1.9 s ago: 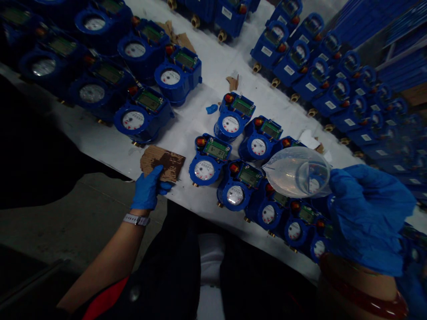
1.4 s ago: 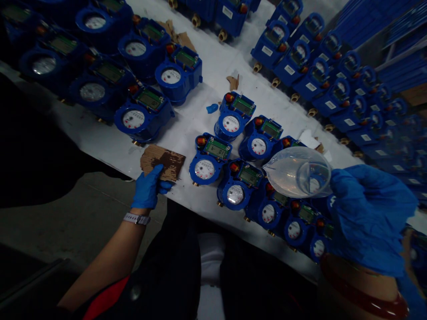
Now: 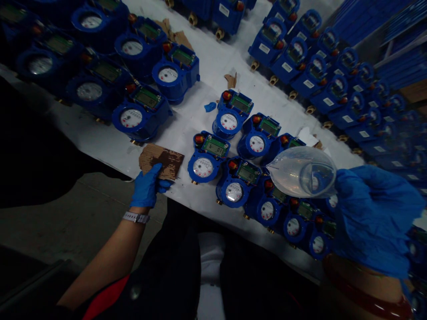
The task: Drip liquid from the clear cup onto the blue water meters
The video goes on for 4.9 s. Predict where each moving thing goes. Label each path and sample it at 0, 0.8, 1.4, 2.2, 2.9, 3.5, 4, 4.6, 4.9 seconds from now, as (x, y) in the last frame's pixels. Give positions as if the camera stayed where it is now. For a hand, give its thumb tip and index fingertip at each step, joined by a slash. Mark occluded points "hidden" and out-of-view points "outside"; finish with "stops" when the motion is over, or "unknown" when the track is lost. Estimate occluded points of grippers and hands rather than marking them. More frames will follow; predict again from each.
clear plastic measuring cup: (303, 172) (309, 174) (311, 176) (313, 178) stops
right hand: (336, 179)/(334, 183) (342, 181)/(340, 186) (346, 185)/(343, 188) (350, 186)/(347, 190) stops

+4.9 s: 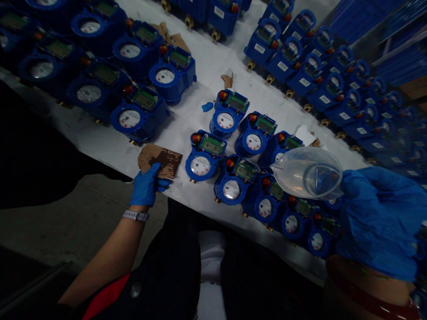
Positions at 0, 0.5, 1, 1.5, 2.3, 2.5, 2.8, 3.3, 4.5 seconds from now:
clear plastic measuring cup: (309, 172) (309, 172) (309, 172) (310, 172) (309, 173) (309, 174) (309, 175) (309, 176) (307, 186)
right hand: (342, 180)/(340, 185) (343, 180)/(341, 185) (342, 180)/(340, 184) (342, 179)/(339, 183) (343, 180)/(340, 185) (342, 180)/(339, 184) (343, 183)/(342, 187) (341, 184)/(340, 189) (340, 194)/(338, 199)

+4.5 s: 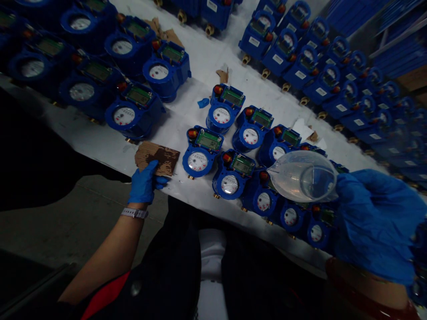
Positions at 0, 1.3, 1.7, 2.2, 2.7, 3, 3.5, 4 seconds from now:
clear plastic measuring cup: (304, 176) (298, 181) (293, 179) (288, 176) (284, 172) (281, 170) (278, 165) (280, 159)
right hand: (336, 182)/(334, 188) (329, 186)/(331, 192) (324, 184)/(327, 189) (319, 179)/(321, 186) (315, 174)/(318, 183) (310, 171)/(315, 178) (308, 165)/(311, 173) (311, 161)/(311, 168)

